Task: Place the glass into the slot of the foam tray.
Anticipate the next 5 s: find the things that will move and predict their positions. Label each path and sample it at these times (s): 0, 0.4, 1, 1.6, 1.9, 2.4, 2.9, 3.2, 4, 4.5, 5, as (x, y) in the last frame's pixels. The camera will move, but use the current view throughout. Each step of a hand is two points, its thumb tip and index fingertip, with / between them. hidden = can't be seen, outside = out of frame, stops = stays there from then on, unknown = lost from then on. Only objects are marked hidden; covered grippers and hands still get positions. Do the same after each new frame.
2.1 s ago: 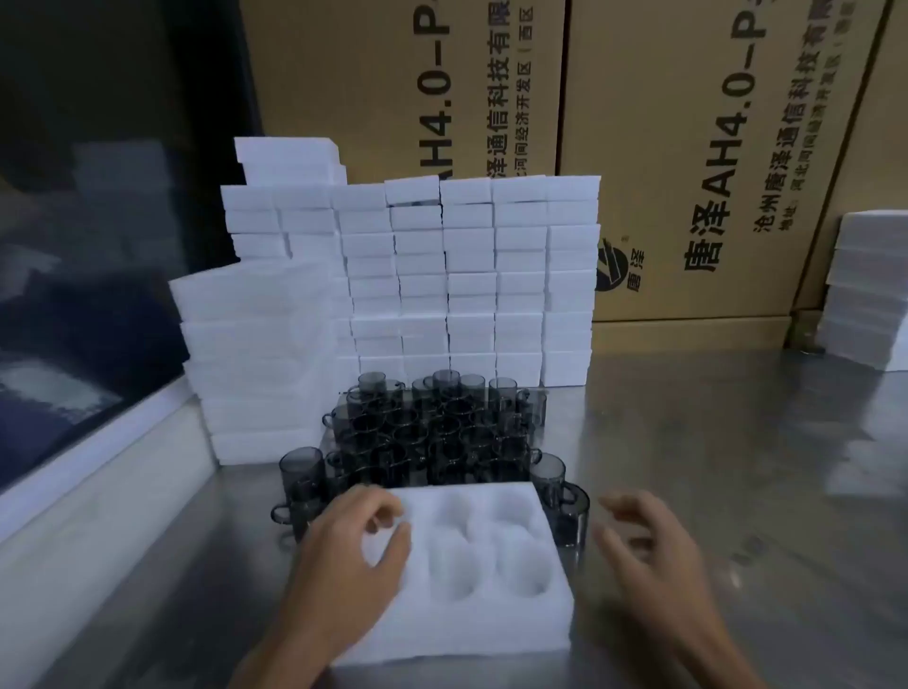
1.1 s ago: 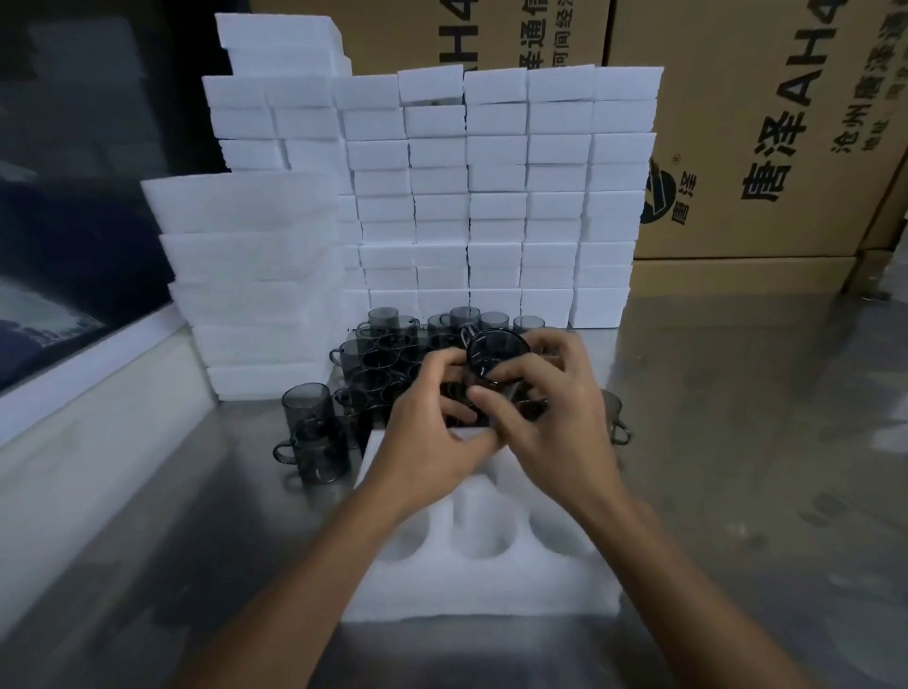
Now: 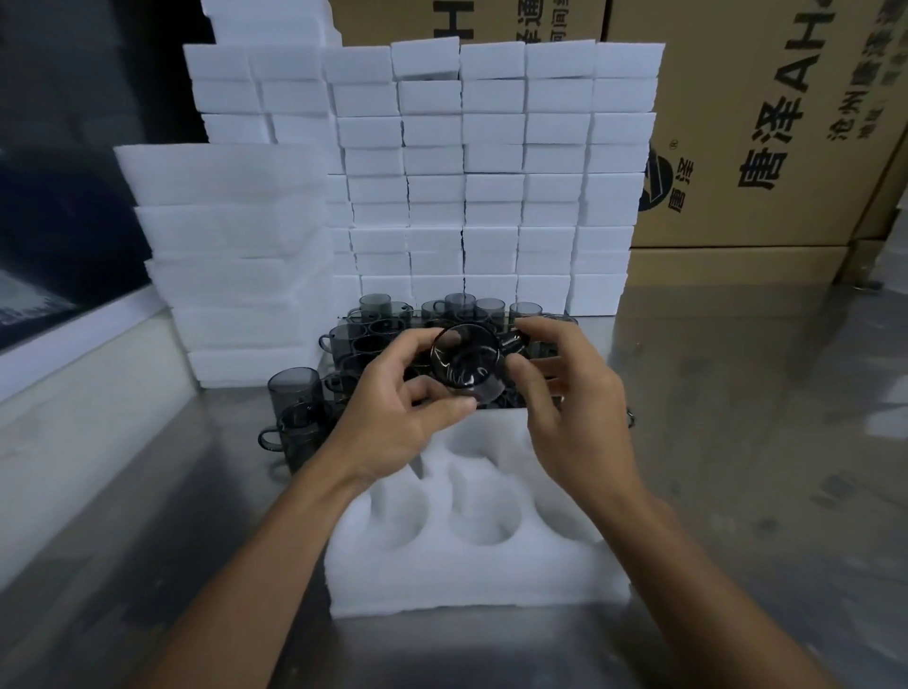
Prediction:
smoky glass cup with handle: (470, 359) (466, 357) (471, 361) (459, 360) (468, 359) (469, 367) (479, 360) (463, 362) (411, 406) (396, 422) (398, 431)
left hand: (476, 404)/(462, 340) (437, 332)/(473, 337) (481, 393)/(479, 348) (457, 389)/(449, 323) (477, 391)/(454, 305) (461, 393)/(461, 305) (479, 389)/(454, 318) (458, 391)/(444, 320) (401, 413)/(400, 349) (379, 440)/(398, 373) (385, 454)/(397, 393)
right hand: (514, 357)/(515, 324) (506, 354)/(515, 334) (512, 351)/(519, 335) (467, 402)/(470, 325) (483, 396)/(492, 324) (481, 401)/(478, 318) (480, 400)/(500, 331) (463, 400)/(494, 318) (442, 424)/(435, 368) (442, 443)/(414, 402) (441, 447)/(413, 411)

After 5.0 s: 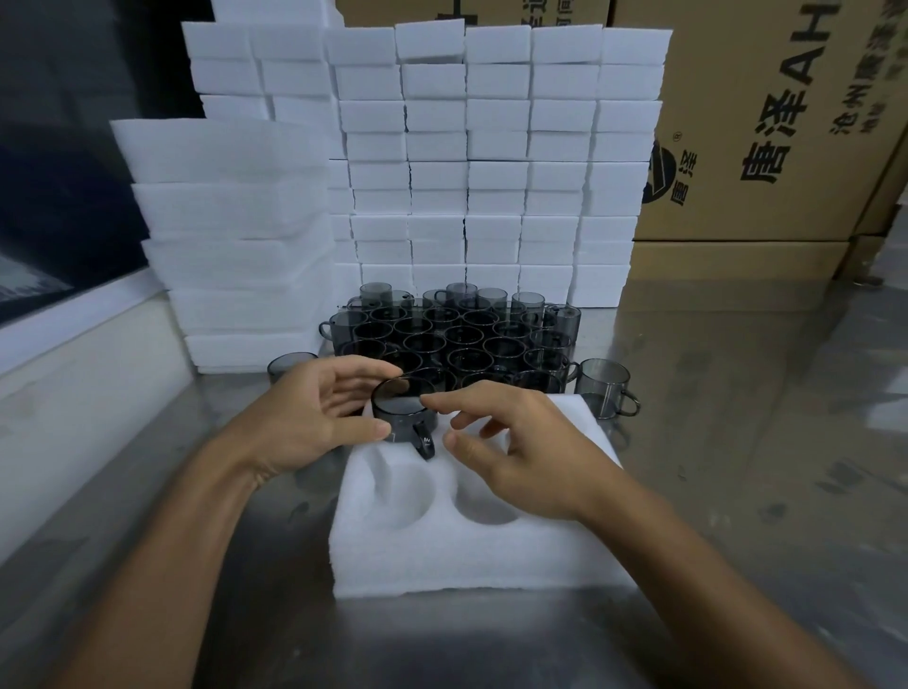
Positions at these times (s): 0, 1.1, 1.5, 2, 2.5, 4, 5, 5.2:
smoky glass cup with handle: (404, 411) (416, 418) (415, 419) (423, 417) stops
smoky glass cup with handle: (602, 388) (602, 388) (604, 387) (596, 326) (478, 343) (488, 343) (474, 350) (475, 346)
left hand: (389, 437)/(402, 375) (411, 434)/(410, 404) (418, 413)/(408, 409) (417, 390)/(414, 376) (474, 388)/(465, 301) (460, 335)/(461, 350) (456, 387)/(459, 298) (484, 383)/(460, 295)
right hand: (447, 429)/(418, 393) (481, 383)/(471, 395) (606, 386)/(606, 371) (590, 352)/(592, 344) (508, 378)/(496, 360) (540, 325)/(520, 333) (488, 382)/(497, 311) (484, 386)/(501, 310)

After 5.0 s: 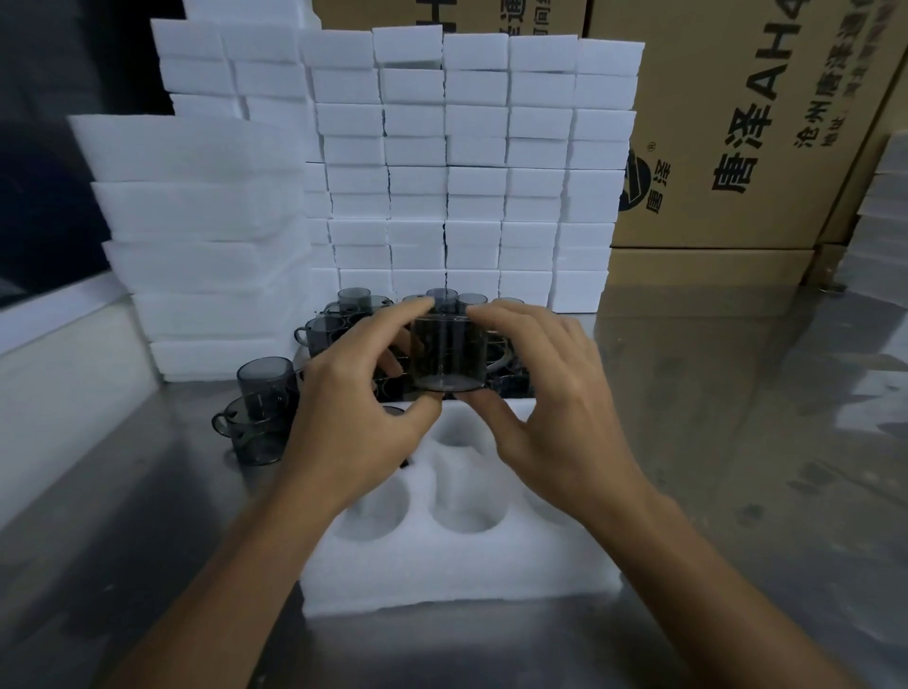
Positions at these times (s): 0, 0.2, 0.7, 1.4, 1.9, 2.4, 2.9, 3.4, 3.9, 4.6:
smoky glass cup with handle: (450, 352) (451, 348) (454, 349) (457, 357) (447, 359) (455, 387) (459, 409) (458, 417) (458, 426) (460, 427)
left hand: (432, 391)/(435, 300) (461, 386)/(436, 297) (456, 389)/(435, 286) (446, 395)/(439, 295) (429, 394)/(436, 315) (453, 401)/(435, 344) (454, 435)/(444, 376) (463, 426)/(450, 371) (451, 391)/(434, 389) (281, 434)/(271, 424)
right hand: (466, 385)/(474, 313) (462, 390)/(478, 312) (461, 390)/(482, 313) (460, 394)/(475, 319) (452, 402)/(472, 306) (461, 427)/(469, 360) (473, 406)/(476, 407) (467, 412)/(471, 423) (461, 429)/(472, 395) (519, 356)/(519, 372)

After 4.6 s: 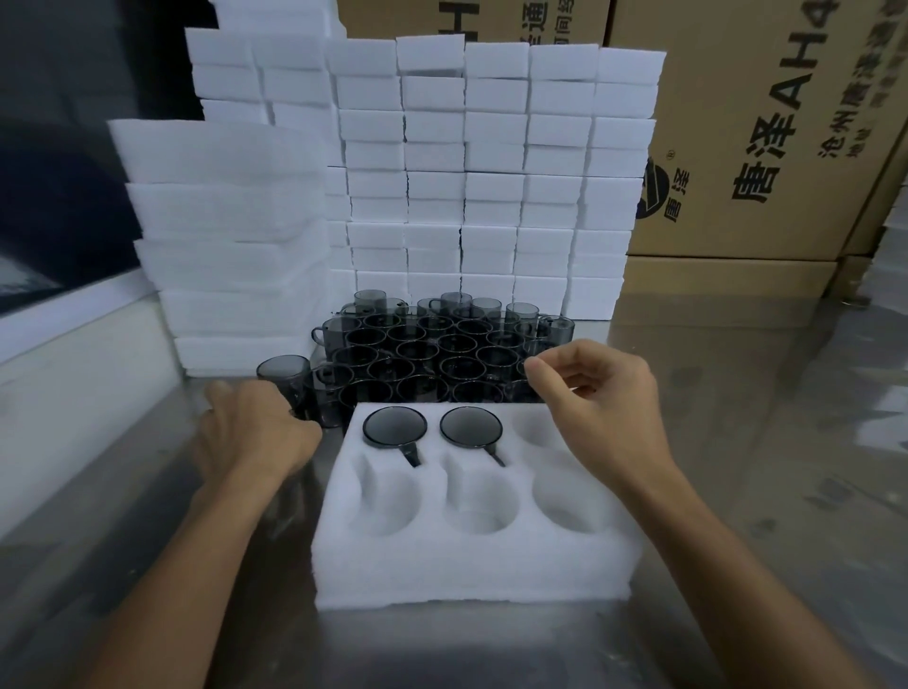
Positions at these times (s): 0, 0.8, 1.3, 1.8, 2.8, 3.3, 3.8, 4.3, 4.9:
smoky glass cup with handle: (270, 423) (459, 370) (456, 371) (460, 365) (475, 348) (459, 346) (465, 360) (470, 347) (474, 351)
left hand: (297, 430)/(287, 421) (441, 405)/(442, 399) (470, 412)/(461, 315) (454, 398)/(456, 320) (442, 370)/(452, 360) (443, 391)/(435, 306) (442, 395)/(462, 308) (460, 385)/(450, 303) (467, 389)/(447, 303)
right hand: (532, 361)/(532, 377) (487, 391)/(502, 295) (466, 411)/(484, 336) (503, 375)/(497, 343) (533, 334)/(517, 334) (502, 360)/(495, 314) (478, 398)/(486, 318) (476, 396)/(500, 302) (481, 398)/(499, 323)

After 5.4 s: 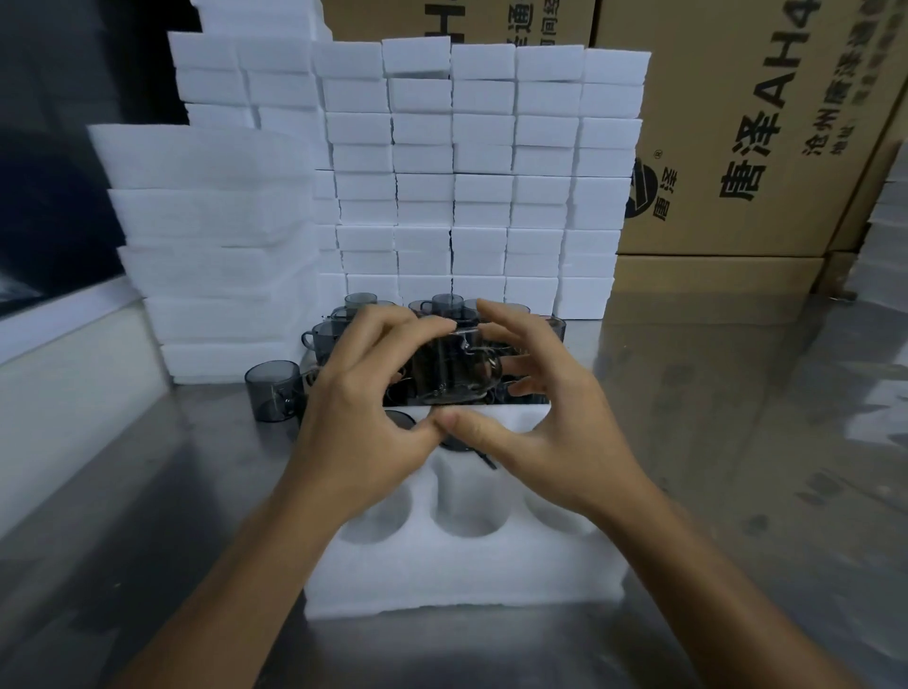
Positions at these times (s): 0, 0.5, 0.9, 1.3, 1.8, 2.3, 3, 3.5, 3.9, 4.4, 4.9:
smoky glass cup with handle: (453, 365) (465, 354) (504, 385) (553, 417) (548, 425) (555, 432) (551, 434) (539, 436) stops
smoky glass cup with handle: hidden hidden hidden hidden hidden (534, 380) (534, 380) (534, 380) (534, 376) (545, 344) (445, 350)
left hand: (448, 404)/(450, 324) (455, 393)/(440, 303) (470, 416)/(470, 318) (479, 446)/(485, 409) (481, 446)/(485, 418) (479, 438)/(547, 388) (480, 440)/(543, 431) (485, 447)/(516, 449) (491, 445)/(520, 450) (476, 428)/(497, 394) (452, 380)/(432, 297)
right hand: (444, 415)/(475, 305) (472, 394)/(485, 324) (503, 367)/(525, 369) (529, 396)/(567, 402) (516, 419)/(560, 419) (522, 425)/(550, 428) (542, 400)/(548, 392) (559, 393)/(568, 361) (556, 385)/(554, 353) (572, 355)/(569, 352) (495, 363)/(489, 339)

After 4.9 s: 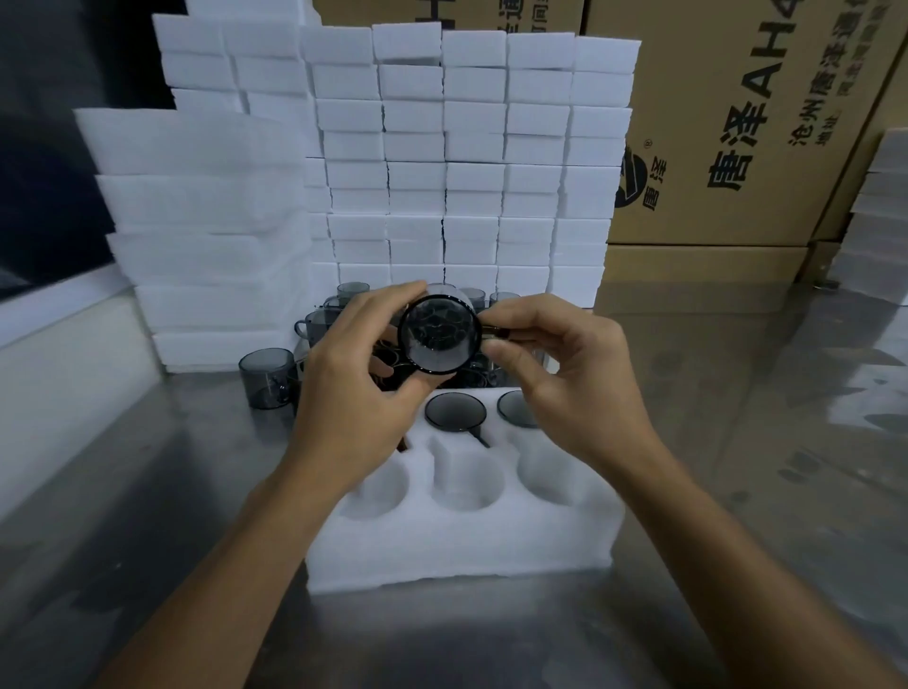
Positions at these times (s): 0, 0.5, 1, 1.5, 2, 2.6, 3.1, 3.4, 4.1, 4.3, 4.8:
smoky glass cup with handle: (440, 330) (448, 323) (461, 334) (375, 411) (366, 459) (370, 462) (370, 465) (371, 467) (363, 474) (364, 475) (366, 486)
left hand: (446, 363)/(425, 280) (439, 322)/(428, 286) (422, 319)/(453, 343) (357, 460)/(383, 381) (346, 504)/(404, 418) (330, 474)/(379, 408) (357, 430)/(379, 410) (347, 436)/(361, 416) (365, 459)/(367, 437) (342, 473)/(373, 433) (371, 526)/(383, 457)
right hand: (487, 346)/(482, 322) (494, 327)/(492, 291) (515, 307)/(495, 326) (399, 412)/(406, 355) (384, 456)/(395, 451) (363, 476)/(395, 440) (352, 486)/(394, 439) (346, 495)/(397, 447) (366, 471)/(378, 434) (368, 475)/(373, 449) (374, 494)/(383, 467)

